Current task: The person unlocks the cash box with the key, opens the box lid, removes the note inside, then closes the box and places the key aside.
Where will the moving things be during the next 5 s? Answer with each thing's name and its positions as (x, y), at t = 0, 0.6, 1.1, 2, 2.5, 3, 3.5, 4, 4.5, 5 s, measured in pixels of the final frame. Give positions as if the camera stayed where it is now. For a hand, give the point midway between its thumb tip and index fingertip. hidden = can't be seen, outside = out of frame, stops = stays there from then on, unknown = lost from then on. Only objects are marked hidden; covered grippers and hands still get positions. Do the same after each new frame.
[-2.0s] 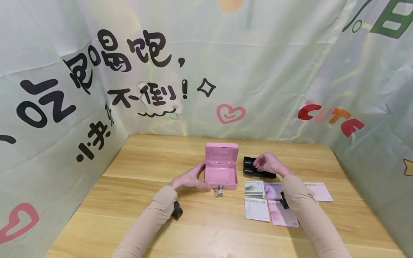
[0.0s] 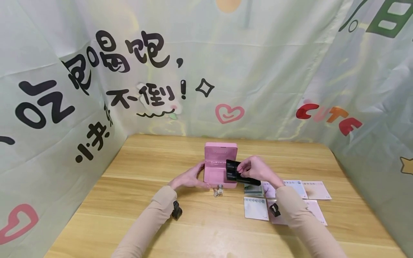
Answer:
black plastic coin tray: (242, 173) (228, 172) (221, 173) stops
left hand: (213, 174) (213, 174) (212, 174) (213, 174) (211, 173) (210, 169) (210, 161) (210, 156) stops
right hand: (244, 175) (230, 173) (222, 172) (222, 174) (220, 173) (223, 164) (236, 153) (243, 151) (241, 151) (241, 155)

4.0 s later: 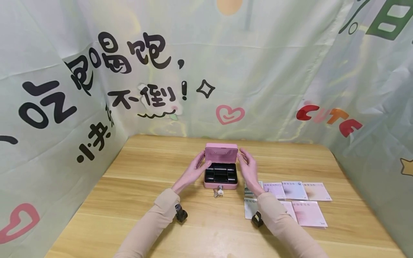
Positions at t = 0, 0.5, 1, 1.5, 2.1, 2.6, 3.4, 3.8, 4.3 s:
pink metal cash box: (221, 171) (221, 171) (221, 171) (221, 173) (221, 174) (220, 174) (216, 173) (209, 171) hidden
small silver keys on a ring: (219, 192) (219, 192) (219, 192) (219, 192) (219, 192) (219, 192) (219, 192) (213, 189) (212, 186)
left hand: (210, 157) (209, 156) (208, 157) (209, 165) (209, 173) (212, 169) (211, 168) (204, 168) unknown
right hand: (243, 152) (242, 152) (242, 156) (241, 164) (241, 174) (240, 178) (227, 188) (220, 187) (216, 187)

